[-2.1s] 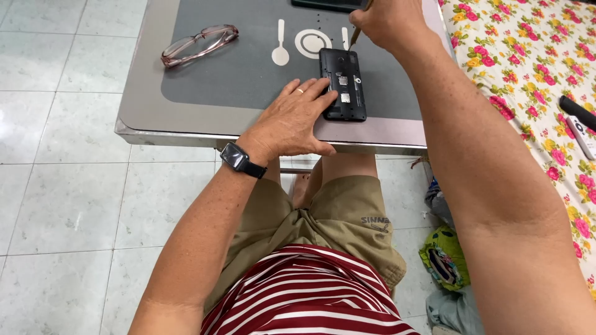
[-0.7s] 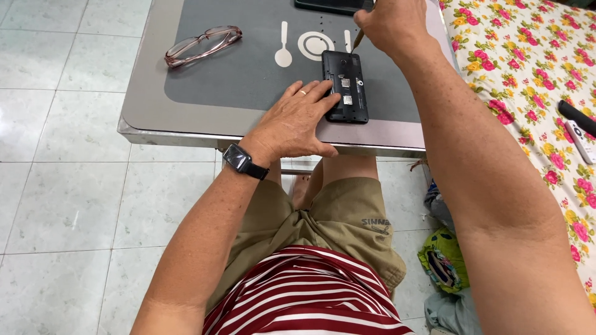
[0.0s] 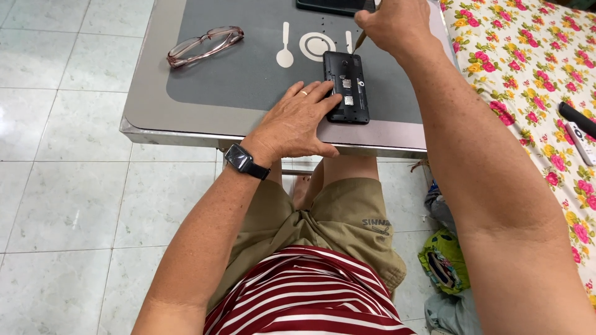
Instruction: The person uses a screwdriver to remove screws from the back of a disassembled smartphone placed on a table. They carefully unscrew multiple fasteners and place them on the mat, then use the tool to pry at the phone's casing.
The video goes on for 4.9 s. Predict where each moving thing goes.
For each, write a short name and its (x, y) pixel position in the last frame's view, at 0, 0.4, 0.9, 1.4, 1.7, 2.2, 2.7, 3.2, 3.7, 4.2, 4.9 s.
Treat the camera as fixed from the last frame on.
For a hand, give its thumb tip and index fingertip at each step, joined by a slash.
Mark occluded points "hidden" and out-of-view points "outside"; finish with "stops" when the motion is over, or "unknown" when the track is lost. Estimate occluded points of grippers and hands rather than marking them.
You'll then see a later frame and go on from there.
right hand: (363, 13)/(375, 4) (357, 10)/(368, 5) (370, 3)/(365, 4) (361, 10)/(368, 8) (361, 14)/(369, 3) (362, 17)/(372, 4) (364, 18)/(372, 6) (359, 20)/(371, 9) (359, 17)/(371, 14) (359, 15)/(372, 13) (360, 20)/(368, 25)

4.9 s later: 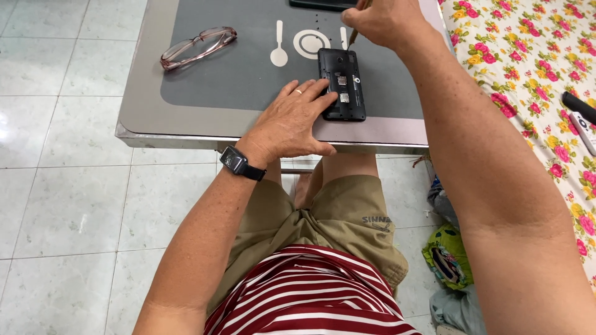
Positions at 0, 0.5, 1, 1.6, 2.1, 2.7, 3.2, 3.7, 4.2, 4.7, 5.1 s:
right hand: (354, 15)/(362, 21) (354, 17)/(366, 3) (357, 19)/(363, 12) (361, 17)/(370, 14) (353, 18)/(365, 5) (353, 19)/(366, 2) (354, 15)/outside (355, 19)/(365, 3) (358, 18)/(366, 8) (352, 19)/(362, 20) (358, 14)/(367, 17)

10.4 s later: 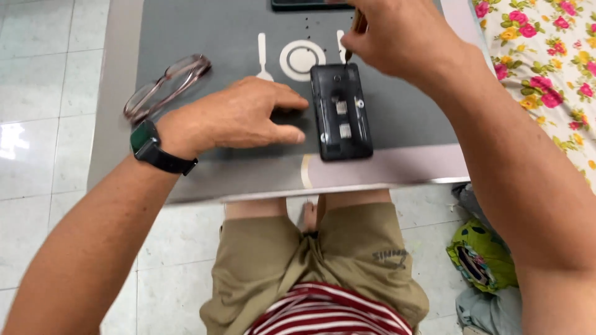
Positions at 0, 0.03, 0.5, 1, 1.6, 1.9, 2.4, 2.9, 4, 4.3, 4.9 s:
gold precision screwdriver: (358, 28) (357, 26) (371, 26) (384, 26) outside outside outside (362, 13) (364, 12) outside outside
tiny black screw: hidden hidden hidden (353, 56) (358, 26) (361, 11) outside (318, 35) (318, 34) (331, 13) outside
left hand: (300, 136)/(300, 116) (299, 125)/(296, 112) (302, 84)/(307, 82) (303, 87)/(306, 86) (298, 103)/(297, 98) stops
right hand: (351, 37)/(344, 12) (351, 37)/(331, 2) unknown

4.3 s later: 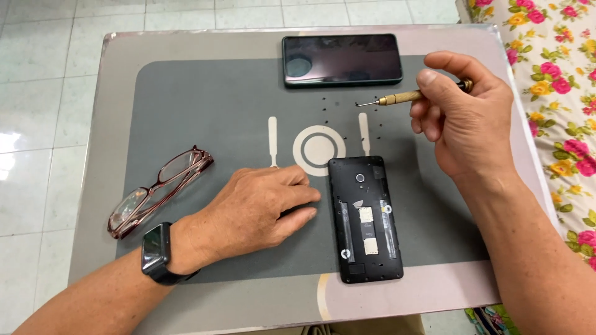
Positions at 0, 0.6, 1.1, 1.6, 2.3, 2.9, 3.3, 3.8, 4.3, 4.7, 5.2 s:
gold precision screwdriver: (416, 95) (460, 72) (470, 61) (462, 61) (444, 237) (417, 277) (415, 278) (412, 280) stops
tiny black screw: (357, 105) (398, 73) (404, 59) (398, 56) (371, 178) (352, 267) (350, 269) stops
left hand: (309, 208)/(312, 202) (309, 209)/(312, 203) (309, 209)/(311, 203) (309, 208)/(313, 201) (314, 255)/(314, 213) (322, 292)/(314, 256) (322, 293)/(315, 254) (323, 296)/(316, 255) (323, 296)/(317, 253) (322, 298)/(322, 256) (325, 302)/(321, 257)
right hand: (420, 74)/(424, 63) (472, 48)/(473, 40) (486, 46)/(494, 30) (473, 56)/(487, 28) (448, 239)/(475, 205) (417, 278)/(439, 253) (414, 280)/(436, 256) (412, 282)/(433, 257) (412, 283)/(430, 259) (411, 282)/(424, 253) (411, 286)/(430, 260)

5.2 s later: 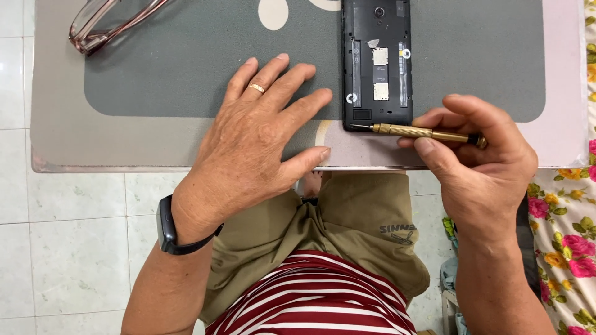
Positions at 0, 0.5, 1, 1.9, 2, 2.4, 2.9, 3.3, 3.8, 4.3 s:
gold precision screwdriver: (421, 133) (423, 131) (448, 111) (448, 115) (447, 116) (447, 115) (492, 81) (516, 72) (554, 62) (555, 54)
tiny black screw: (353, 126) (354, 122) (385, 94) (383, 100) (383, 101) (384, 103) (420, 62) (441, 52) (490, 43) hidden
left hand: (324, 152)/(324, 97) (323, 152)/(324, 98) (323, 153)/(321, 99) (322, 154)/(322, 98) (322, 153)/(322, 98) (322, 152)/(320, 100) (399, 100)/(412, 51) (455, 63)/(466, 35) (467, 21)/(439, 33) (482, 42)/(460, 46)
right hand: (419, 139)/(448, 100) (423, 132)/(452, 99) (461, 110)/(478, 83) (462, 110)/(476, 85) (461, 110)/(476, 85) (465, 105)/(473, 82) (516, 69)/(535, 42) (542, 59)/(564, 32) (578, 47)/outside (581, 35)/outside

